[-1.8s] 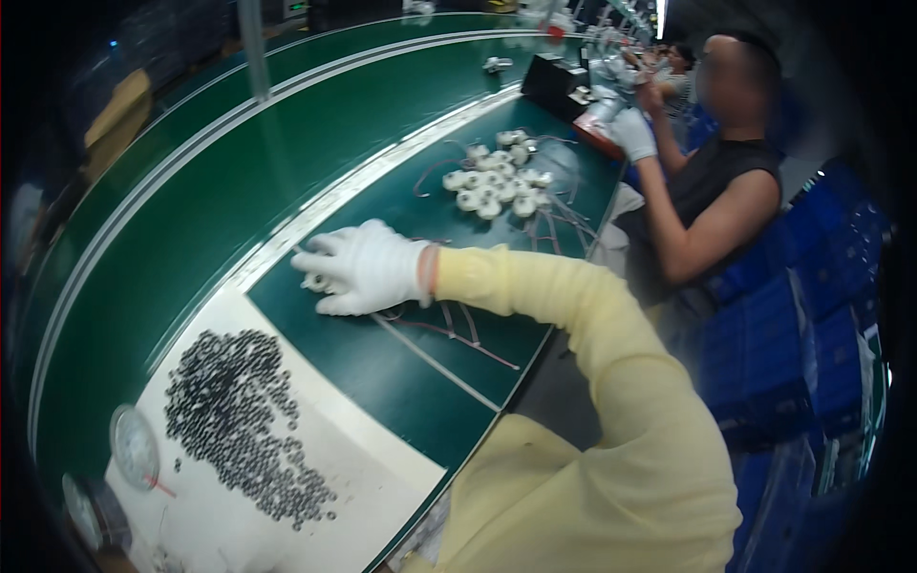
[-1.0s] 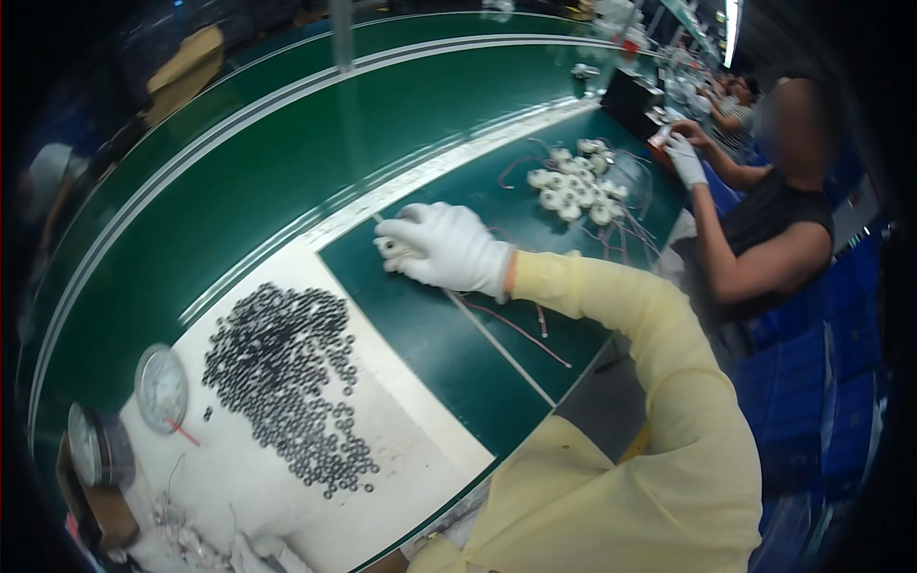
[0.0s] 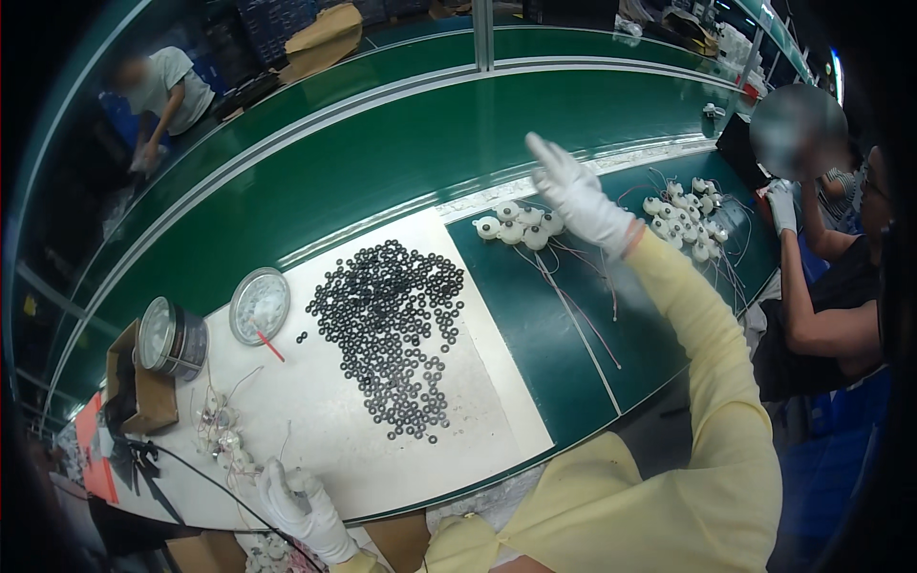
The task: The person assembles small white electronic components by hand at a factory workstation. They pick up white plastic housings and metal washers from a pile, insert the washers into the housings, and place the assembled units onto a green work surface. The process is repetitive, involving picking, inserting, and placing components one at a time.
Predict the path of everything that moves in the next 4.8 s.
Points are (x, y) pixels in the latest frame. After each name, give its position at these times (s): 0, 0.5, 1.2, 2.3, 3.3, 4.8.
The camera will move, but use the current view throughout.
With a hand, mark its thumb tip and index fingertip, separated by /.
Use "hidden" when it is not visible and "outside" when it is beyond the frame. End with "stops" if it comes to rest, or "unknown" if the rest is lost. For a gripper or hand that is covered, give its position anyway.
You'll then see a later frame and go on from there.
white motor unit with wires: (298, 483) (382, 485) (538, 365) (502, 379) (461, 385) (571, 354)
white motor unit with wires: hidden (238, 531) (282, 465) (308, 471) stops
left hand: (306, 477)/(271, 464) (407, 513)/(306, 441) (290, 452)/(273, 443) (319, 453)/(307, 452) (322, 456)/(307, 455) (310, 457)/(298, 455)
right hand: (529, 187)/(528, 143) (395, 504)/(289, 462) (538, 378)/(519, 350) (491, 389)/(492, 373) (469, 392)/(453, 376) (563, 381)/(567, 342)

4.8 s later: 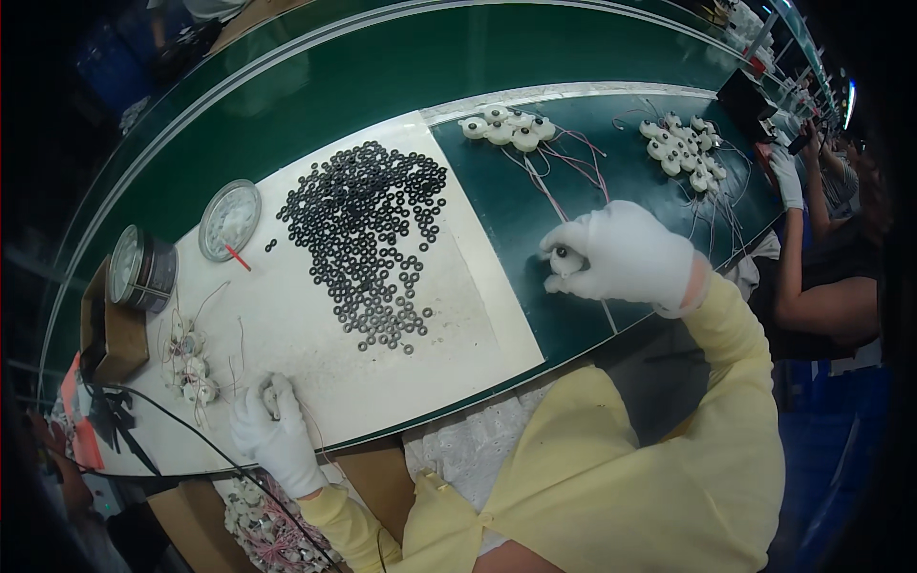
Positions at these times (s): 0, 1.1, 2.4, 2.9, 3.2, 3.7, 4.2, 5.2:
white motor unit with wires: (565, 261) (547, 153) stops
white motor unit with wires: (271, 397) (263, 409) (264, 407) (264, 406) (260, 407) (267, 416) (267, 411) (266, 399)
small black washer: (562, 252) (545, 148) (544, 148) (545, 145) (556, 140) stops
left hand: (280, 382)/(267, 379) (266, 402)/(245, 386) (267, 399)/(250, 385) (268, 398)/(252, 386) (270, 399)/(251, 386) (272, 400)/(257, 393) (278, 389)/(254, 378) (268, 403)/(248, 390)
right hand: (556, 289)/(559, 249) (556, 165)/(553, 163) (554, 169)/(550, 161) (556, 170)/(554, 151) (689, 126)/(738, 38) unknown

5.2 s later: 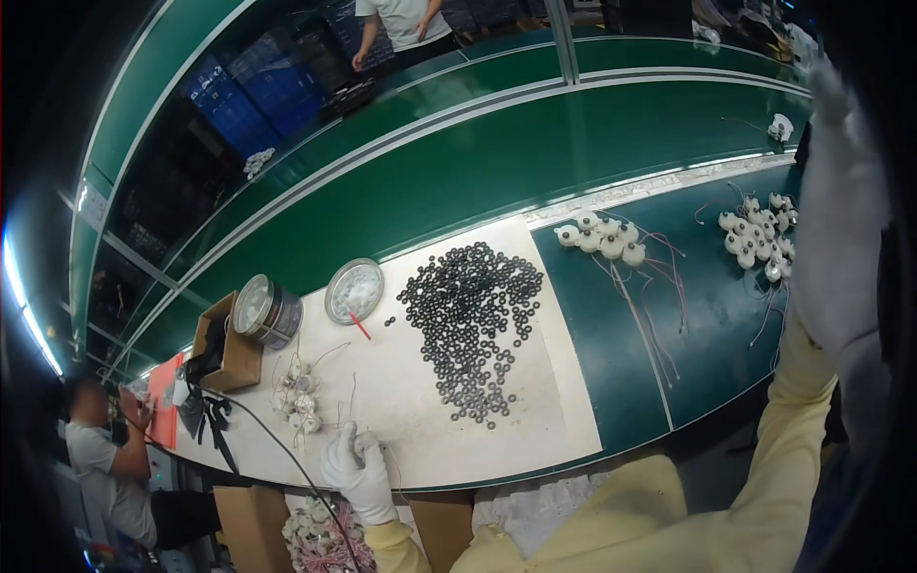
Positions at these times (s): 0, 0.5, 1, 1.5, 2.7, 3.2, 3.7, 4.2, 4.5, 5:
white motor unit with wires: (358, 447) (444, 446) (575, 428) (595, 378) (542, 381) (527, 398) (543, 410) (554, 384) (545, 380) (554, 376)
white motor unit with wires: hidden hidden hidden hidden (411, 448) (425, 440) (438, 450) (431, 455) (427, 454) (423, 452)
bunch of white motor units with tangled wires: (298, 397) (298, 397) (298, 397) (335, 390) (338, 418) stops
small black washer: hidden hidden hidden hidden hidden hidden hidden (570, 380) (631, 241) (631, 241)
left hand: (358, 450)/(344, 436) (435, 511)/(397, 471) (280, 385)/(255, 372) (336, 369)/(330, 365) (403, 462)/(402, 434) (436, 451)/(430, 432) (445, 456)/(437, 429) (434, 457)/(428, 431) (429, 451)/(424, 429) (426, 451)/(420, 429)
right hand: (764, 172)/(778, 48) (458, 518)/(414, 524) (599, 443)/(569, 423) (622, 368)/(596, 351) (548, 388)/(527, 370) (537, 410)/(528, 393) (551, 410)/(545, 401) (588, 326)/(583, 314) (536, 399)/(532, 332) (503, 439)/(476, 351)

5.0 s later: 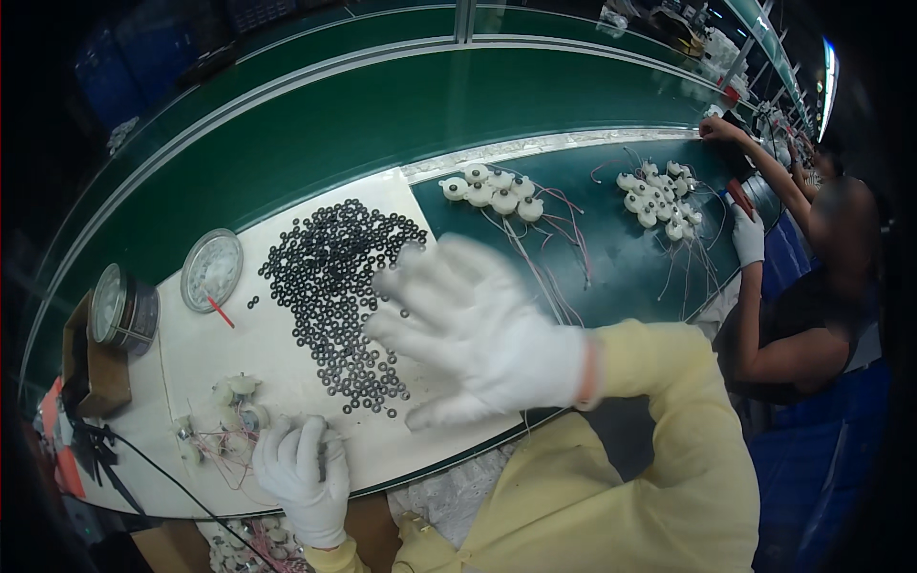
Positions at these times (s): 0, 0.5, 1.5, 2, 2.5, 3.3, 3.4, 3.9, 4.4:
white motor unit with wires: (462, 343) (469, 337) (538, 200) stops
white motor unit with wires: (324, 448) (327, 450) (314, 449) (313, 451) (271, 466) (662, 369) (554, 348) (445, 317) (418, 309)
white motor unit with wires: hidden hidden hidden hidden hidden (253, 418) (257, 420) (280, 428) (303, 436)
left hand: (326, 446)/(314, 423) (331, 444)/(312, 423) (318, 445)/(304, 428) (319, 446)/(304, 428) (279, 472)/(231, 441) (218, 415)/(198, 395) (234, 388)/(216, 367) (307, 416)/(292, 400) (310, 427)/(296, 418)
right hand: (421, 427)/(374, 324) (469, 347)/(476, 312) (497, 123)/(501, 72) (471, 116)/(473, 70) (421, 268)/(390, 160) (661, 412)/(579, 382) (545, 404)/(515, 348) (442, 325)/(429, 314) (425, 318)/(408, 304)

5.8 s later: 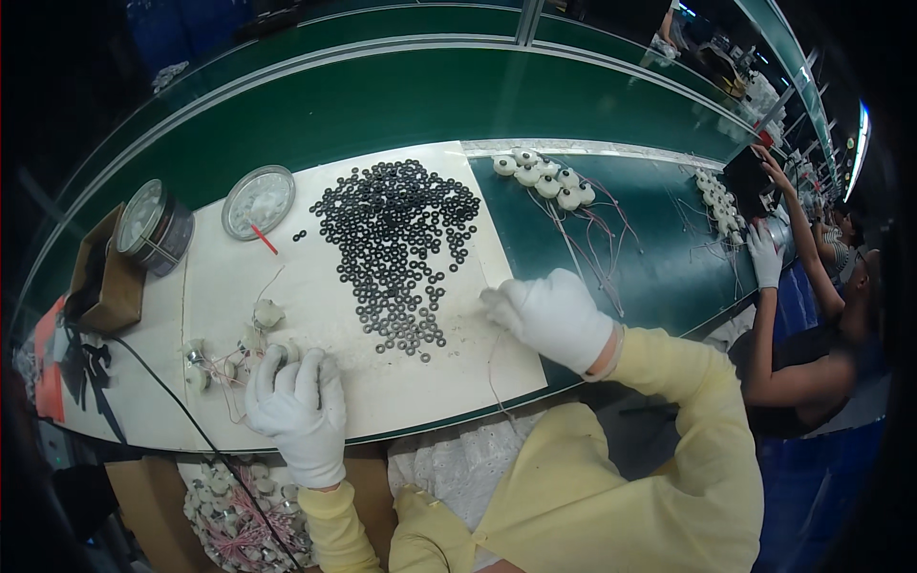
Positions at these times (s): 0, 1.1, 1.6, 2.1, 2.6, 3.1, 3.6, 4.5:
white motor unit with wires: (497, 307) (554, 279) (590, 215) stops
white motor unit with wires: (324, 375) (314, 378) (315, 378) (330, 384) (346, 390) (333, 399) (295, 382) (488, 326)
white motor unit with wires: hidden hidden hidden hidden hidden hidden (227, 383) (338, 382)
small black washer: hidden (552, 277) (590, 210) stops
left hand: (323, 366)/(315, 353) (313, 368)/(310, 355) (318, 374)/(311, 356) (308, 398)/(298, 363) (348, 385)/(342, 359) (335, 394)/(312, 362) (293, 405)/(282, 361) (348, 369)/(340, 356)
right hand: (496, 310)/(503, 291) (529, 306)/(520, 238) (581, 226)/(591, 204) (595, 231)/(596, 203) (485, 186)/(499, 135) (457, 203)/(456, 150) (321, 437)/(219, 331) (494, 337)/(471, 317)

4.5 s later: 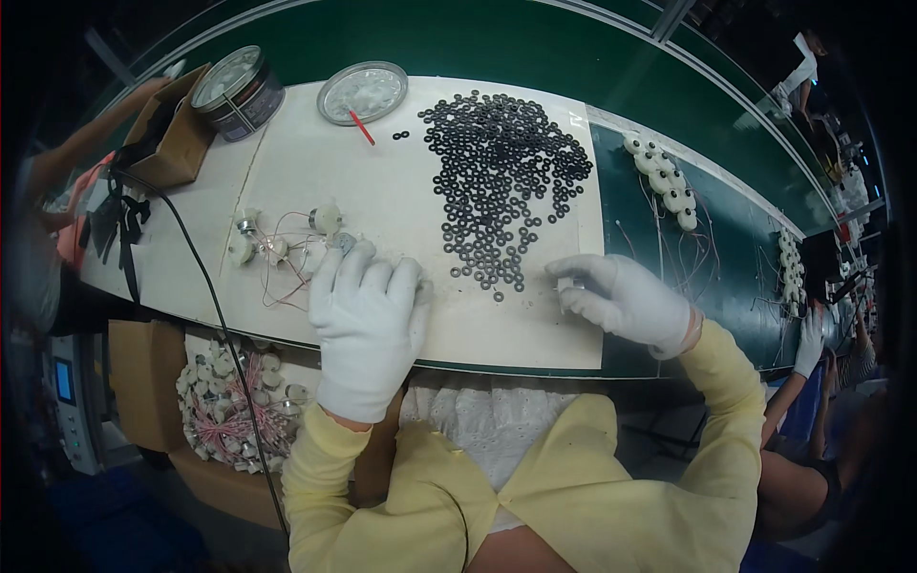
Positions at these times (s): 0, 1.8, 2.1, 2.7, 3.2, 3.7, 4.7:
white motor unit with wires: (572, 288) (566, 297) (592, 286) (592, 286) (592, 285) (665, 226) (687, 225)
white motor unit with wires: (420, 291) (414, 293) (421, 296) (434, 297) (432, 295) (425, 293) (730, 344)
small black washer: hidden hidden (590, 282) hidden hidden (662, 224) (688, 221)
left hand: (412, 284)/(409, 268) (402, 292)/(399, 271) (397, 290)/(395, 269) (393, 295)/(391, 268) (386, 292)/(386, 271) (383, 298)/(384, 275) (350, 288)/(354, 255)
right hand: (567, 302)/(550, 275) (569, 296)/(580, 288) (609, 261)/(615, 253) (538, 308)/(556, 215) (585, 305)/(597, 272) (665, 245)/(676, 238) (745, 332)/(676, 249)

